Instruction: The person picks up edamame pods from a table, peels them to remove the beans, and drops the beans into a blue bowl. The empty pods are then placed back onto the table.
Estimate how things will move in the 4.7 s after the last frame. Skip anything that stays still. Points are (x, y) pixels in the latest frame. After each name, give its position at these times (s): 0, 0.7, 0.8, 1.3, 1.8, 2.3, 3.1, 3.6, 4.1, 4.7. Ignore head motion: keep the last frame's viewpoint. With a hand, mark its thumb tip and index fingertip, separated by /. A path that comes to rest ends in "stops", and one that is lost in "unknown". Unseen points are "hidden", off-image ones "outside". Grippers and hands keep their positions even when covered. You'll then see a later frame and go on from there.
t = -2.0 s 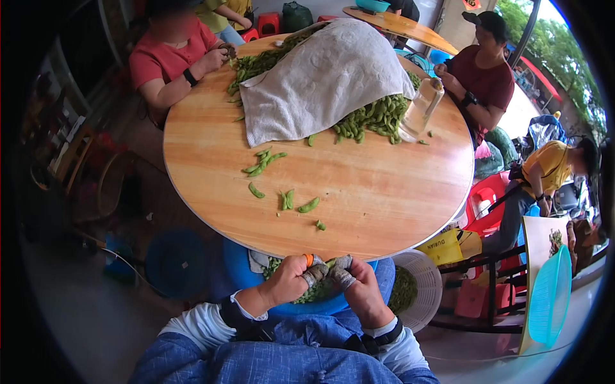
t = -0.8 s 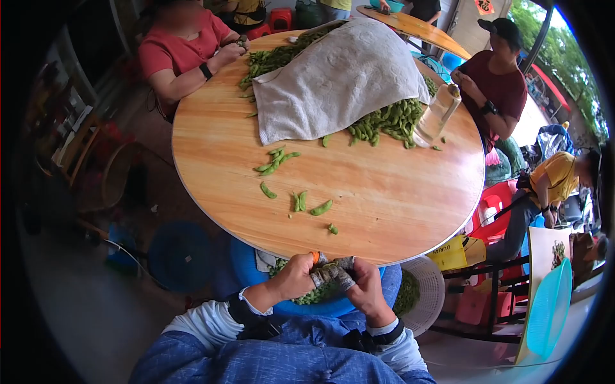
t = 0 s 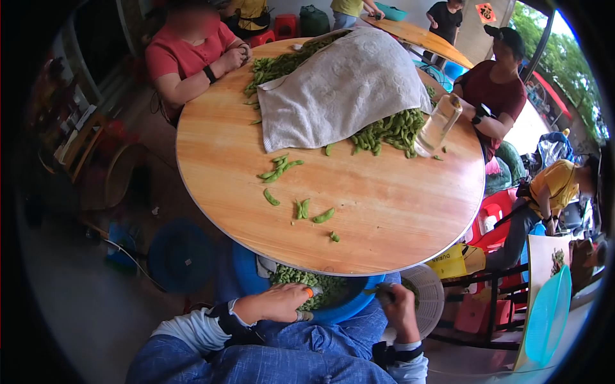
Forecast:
green edamame pod: (323, 216) (339, 235) (344, 250) (347, 271) (348, 272) hidden hidden hidden hidden hidden
left hand: (309, 310)/(308, 298) (329, 239)/(328, 233) (338, 254)/(337, 252) (342, 277)/(339, 276) (340, 278)/(341, 276) (300, 224)/(295, 219) (311, 222)/(307, 208) (354, 306)/(353, 300) (344, 267)/(338, 237) (394, 271)/(398, 261)
right hand: (382, 294)/(380, 288) (367, 278)/(365, 270) (357, 272)/(351, 264) (354, 279)/(348, 274) (357, 276)/(351, 272) (425, 308)/(430, 299) (410, 300)/(413, 293) (366, 308)/(361, 297) (407, 297)/(406, 290) (416, 322)/(417, 319)

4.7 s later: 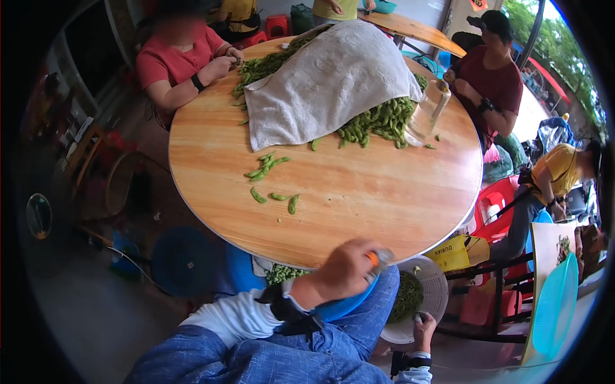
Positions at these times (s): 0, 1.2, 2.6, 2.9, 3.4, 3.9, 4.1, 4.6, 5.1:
green edamame pod: (293, 204) (329, 272) (328, 278) (328, 278) (325, 285) (320, 288) (318, 291) (319, 288) (362, 287)
left hand: (381, 266)/(384, 255) (322, 272)/(322, 274) (320, 281)/(317, 281) (307, 290)/(319, 270) (315, 285)/(316, 275) (311, 295)/(313, 285) (311, 297)/(309, 286) (306, 295)/(302, 288) (308, 291)/(311, 285)
right hand: (417, 317)/(417, 315) (341, 284)/(334, 276) (333, 280)/(327, 277) (334, 276)/(328, 275) (329, 290)/(326, 278) (324, 293)/(318, 286) (321, 292)/(316, 286) (323, 290)/(319, 288) (366, 288)/(364, 286)

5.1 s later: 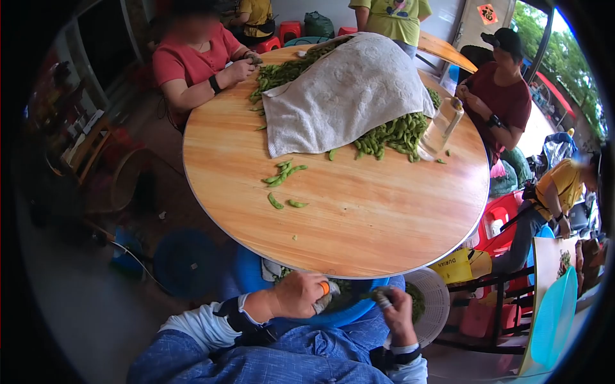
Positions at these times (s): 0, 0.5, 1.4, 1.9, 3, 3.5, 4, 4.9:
green edamame pod: (373, 294) (407, 294) hidden hidden hidden hidden hidden hidden
green edamame pod: (297, 204) (302, 205) (343, 277) (342, 282) (335, 288) (332, 293) (341, 296) (335, 289)
left hand: (323, 296)/(326, 291) (296, 204)/(295, 202) (339, 285)/(338, 278) (321, 289)/(330, 276) (333, 288)/(334, 295) (323, 295)/(330, 297) (332, 298)/(337, 287) (324, 297)/(334, 289)
right hand: (377, 295)/(375, 293) (408, 298)/(407, 293) (348, 282)/(343, 276) (349, 287)/(346, 280) (341, 297)/(334, 288) (336, 303)/(334, 296) (351, 301)/(347, 296) (345, 296)/(344, 294)

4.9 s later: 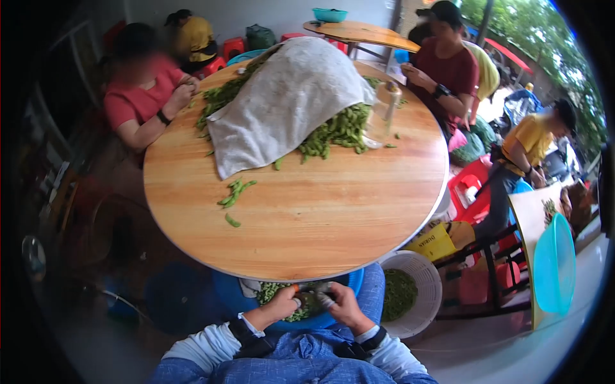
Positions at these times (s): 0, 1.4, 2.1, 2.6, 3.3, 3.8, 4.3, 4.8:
green edamame pod: hidden (308, 266) (315, 275) (317, 278) (310, 277) (306, 281) (304, 293) (299, 298)
left hand: (301, 301)/(309, 292) (304, 273)/(299, 262) (308, 287)/(311, 278) (292, 296)/(300, 281) (302, 286)/(307, 275) (303, 282)/(307, 279) (300, 291)/(303, 291) (290, 299)/(296, 289)
right hand: (318, 296)/(317, 294) (316, 273)/(310, 257) (326, 280)/(321, 268) (326, 284)/(317, 279) (317, 283)/(309, 277) (313, 286)/(309, 279) (311, 300)/(308, 295) (306, 305)/(304, 299)

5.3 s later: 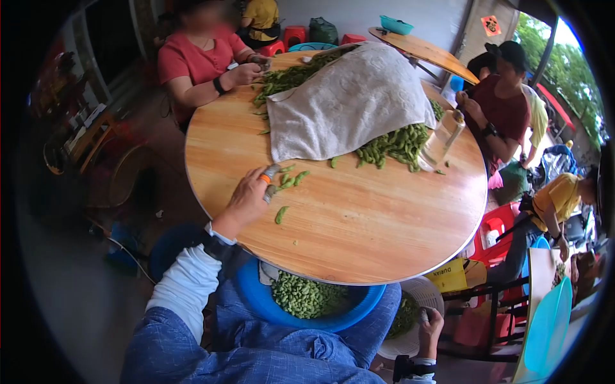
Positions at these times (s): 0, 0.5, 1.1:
green edamame pod: (274, 188) (319, 254) (337, 282)
left hand: (273, 186)/(278, 173) (318, 258)/(322, 254) (335, 281)/(338, 277)
right hand: (424, 314)/(424, 310) (359, 289)/(356, 278) (349, 289)/(342, 284)

